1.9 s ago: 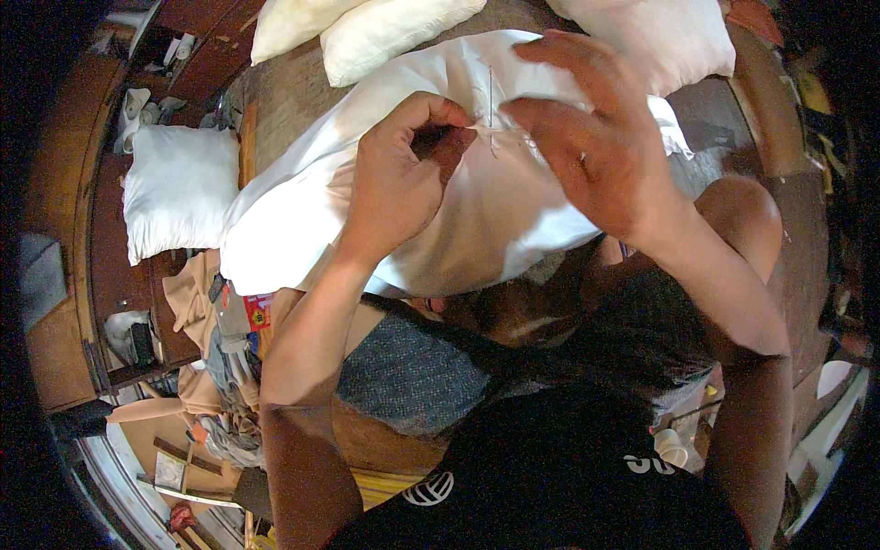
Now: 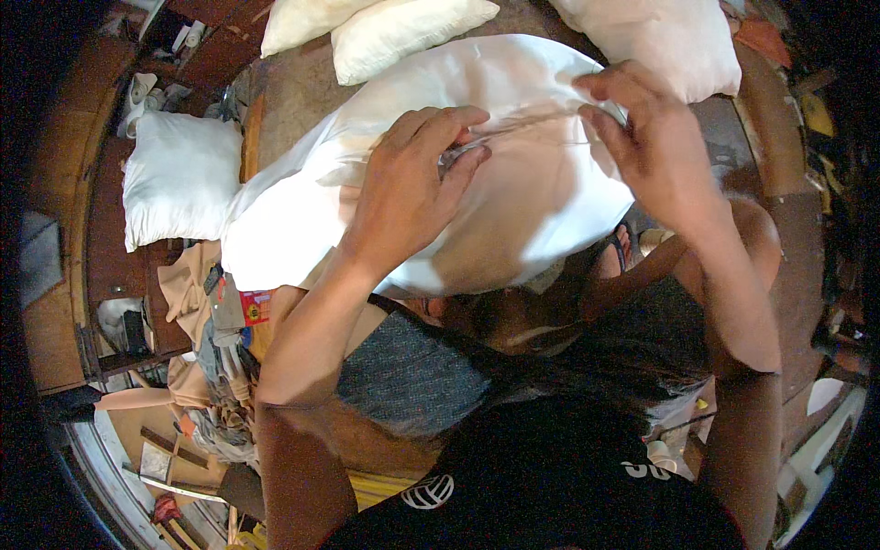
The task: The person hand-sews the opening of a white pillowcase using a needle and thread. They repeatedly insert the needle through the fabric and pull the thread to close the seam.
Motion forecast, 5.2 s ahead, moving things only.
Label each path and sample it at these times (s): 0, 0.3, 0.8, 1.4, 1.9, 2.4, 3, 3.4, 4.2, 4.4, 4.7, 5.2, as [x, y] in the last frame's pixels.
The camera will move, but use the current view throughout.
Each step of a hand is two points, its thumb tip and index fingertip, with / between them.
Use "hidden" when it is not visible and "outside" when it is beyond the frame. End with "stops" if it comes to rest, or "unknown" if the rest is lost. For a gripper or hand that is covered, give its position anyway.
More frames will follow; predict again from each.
curved needle with thread: [588, 85] [570, 70] [552, 112] [527, 119] [521, 119] [523, 124] [515, 135] [512, 142] [507, 145] [526, 121] [527, 128] [505, 153]
left hand: [477, 151]/[478, 129] [470, 156]/[475, 140] [466, 156]/[473, 143] [471, 155]/[475, 141] [476, 156]/[480, 144] [473, 153]/[478, 141] [478, 153]/[476, 145] [477, 146]/[478, 138] [484, 157]/[481, 149] [484, 156]/[478, 146] [480, 156]/[476, 145] [485, 160]/[484, 149]
right hand: [594, 104]/[587, 82] [608, 92]/[567, 59] [554, 109]/[540, 108] [557, 112]/[535, 110] [552, 115]/[534, 114] [551, 119]/[532, 115] [543, 117]/[524, 123] [537, 115]/[518, 126] [528, 127]/[511, 134] [544, 111]/[523, 112] [553, 107]/[526, 114] [523, 141]/[512, 144]

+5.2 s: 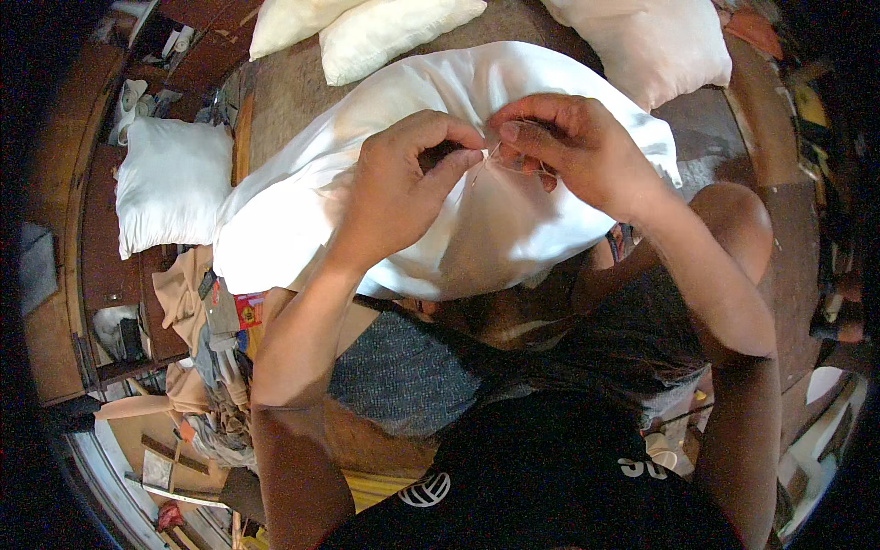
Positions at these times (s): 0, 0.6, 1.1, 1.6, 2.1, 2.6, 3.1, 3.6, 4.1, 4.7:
large white satin pillow: [451, 173] [442, 171] [446, 167] [441, 169] [434, 167] [442, 167] [431, 170] stops
curved needle with thread: [492, 148] [465, 203] [442, 377] [559, 206] [640, 60] [602, 121] [546, 113] [535, 122] [543, 117] [558, 114]
left hand: [472, 156]/[471, 145] [470, 140]/[467, 130] [471, 140]/[465, 132] [446, 142]/[450, 134] [451, 151]/[446, 130] [450, 155]/[443, 137] [449, 157]/[452, 135] [425, 141]/[431, 118] [372, 135]/[374, 120] [468, 156]/[459, 134]
right hand: [510, 136]/[499, 140] [505, 248]/[467, 227] [450, 377]/[446, 377] [565, 125]/[563, 113] [639, 56]/[621, 43] [621, 148]/[596, 116] [570, 137]/[541, 99] [562, 105]/[529, 117] [554, 130]/[545, 116] [584, 103]/[581, 93]

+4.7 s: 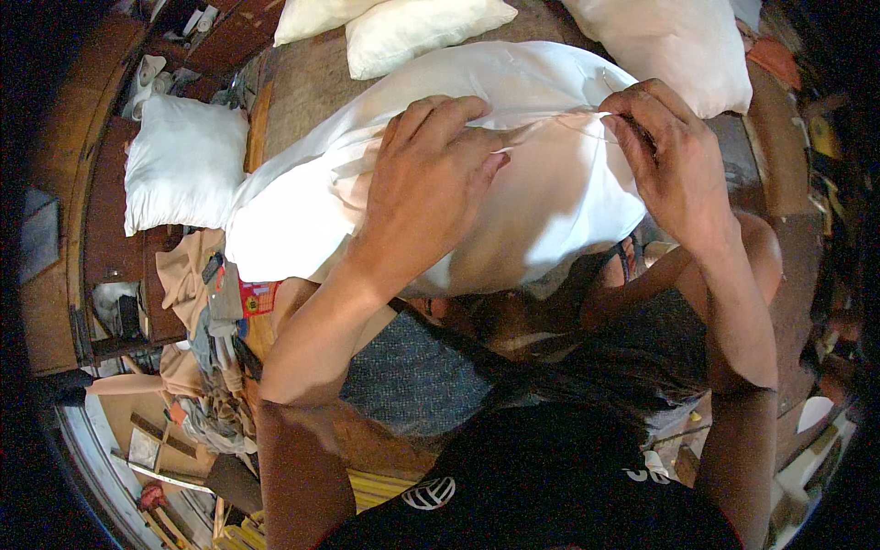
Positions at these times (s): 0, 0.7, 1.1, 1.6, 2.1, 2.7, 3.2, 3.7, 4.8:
large white satin pillow: [462, 172] [470, 171] [475, 171] [476, 171] stops
left hand: [500, 165]/[493, 141] [505, 145]/[505, 134] [511, 145]/[507, 137] [507, 146]/[504, 134] [516, 144]/[513, 130] [511, 136]/[518, 117] [487, 135]/[489, 110] [478, 135]/[496, 112] [507, 139]/[507, 126]

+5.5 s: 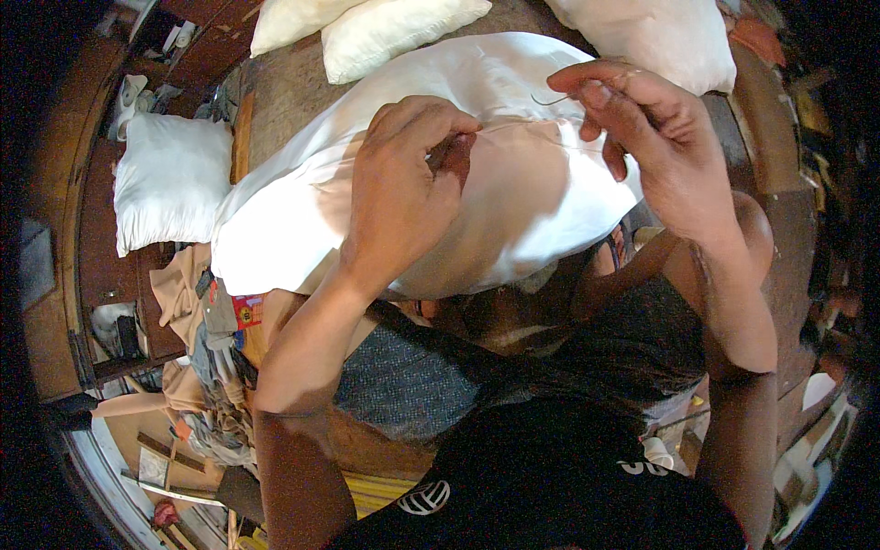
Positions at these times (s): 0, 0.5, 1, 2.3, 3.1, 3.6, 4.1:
curved needle with thread: [555, 100] [533, 115] [537, 110] [534, 121] [522, 132] [518, 136] [510, 135]
left hand: [460, 142]/[466, 130] [461, 142]/[466, 132] [459, 143]/[463, 130] [492, 152]/[494, 130] [488, 148]/[490, 137] [486, 147]/[488, 137] [472, 146]/[474, 137]
right hand: [589, 93]/[556, 79] [569, 98]/[550, 93] [569, 100]/[548, 97] [561, 107]/[543, 106] [545, 114]/[528, 117] [540, 120]/[521, 128] [543, 116]/[524, 111]

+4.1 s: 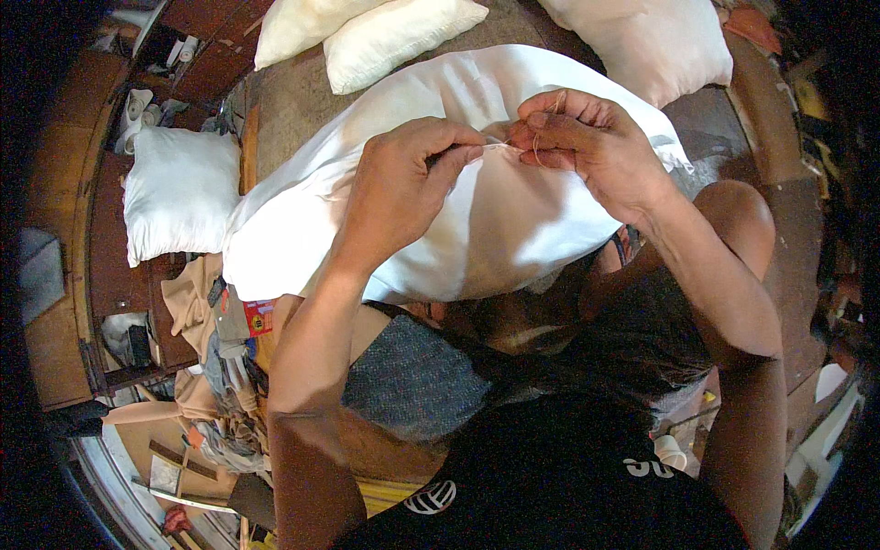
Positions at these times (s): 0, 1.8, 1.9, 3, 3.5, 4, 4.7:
large white satin pillow: [458, 176] [447, 177] [443, 178] [440, 179] [443, 178] [445, 177] [450, 176]
curved needle with thread: [506, 139] [533, 235] [610, 228] [513, 122] [495, 133] [495, 126] [485, 124]
left hand: [470, 151]/[471, 143] [461, 150]/[458, 141] [463, 150]/[460, 141] [441, 160]/[443, 148] [445, 158]/[443, 153] [442, 159]/[443, 146] [449, 157]/[450, 144]
right hand: [536, 119]/[518, 115] [549, 256]/[554, 215] [592, 255]/[595, 210] [526, 109]/[506, 96] [513, 113]/[503, 107] [519, 116]/[508, 109] [511, 120]/[500, 113]

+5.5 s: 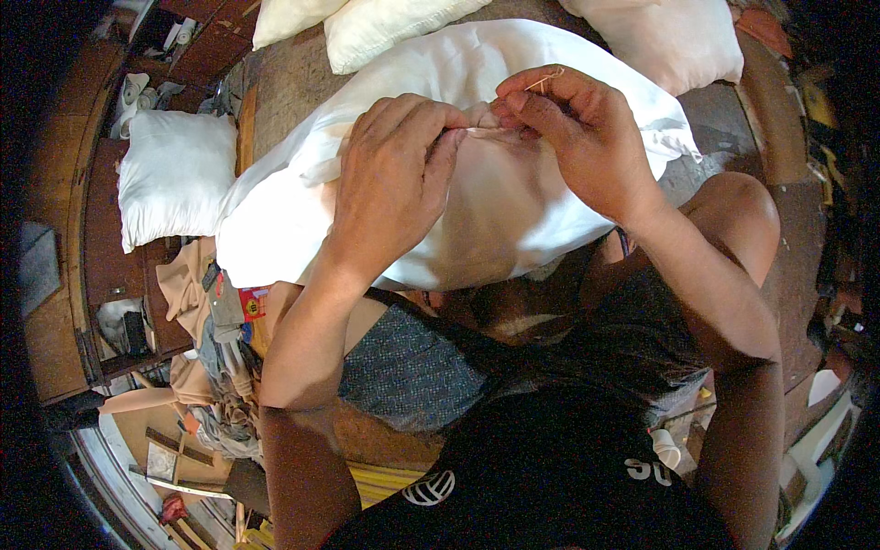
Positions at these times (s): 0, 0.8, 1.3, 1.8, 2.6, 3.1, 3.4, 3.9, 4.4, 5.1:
large white satin pillow: [455, 159] [455, 166] [454, 166] [447, 167] [447, 161] [439, 163] [435, 163] [438, 162] stops
curved needle with thread: [492, 111] [486, 133] [489, 139] [467, 183] [487, 213] [505, 115] [525, 114] [542, 108] stops
left hand: [454, 134]/[452, 127] [464, 140]/[464, 132] [471, 147]/[471, 138] [470, 149]/[470, 140] [463, 141]/[455, 123] [440, 160]/[427, 140] [439, 151]/[430, 142] [418, 125]/[418, 111] [448, 136]/[451, 117] [476, 155]/[464, 140]
right hand: [516, 101]/[503, 99] [509, 116]/[492, 126] [507, 129]/[494, 116] [500, 235]/[470, 205] [483, 241]/[474, 221] [531, 128]/[509, 98] [562, 117]/[544, 100] [574, 102]/[566, 86] [574, 99]/[567, 83] [581, 95]/[573, 81]

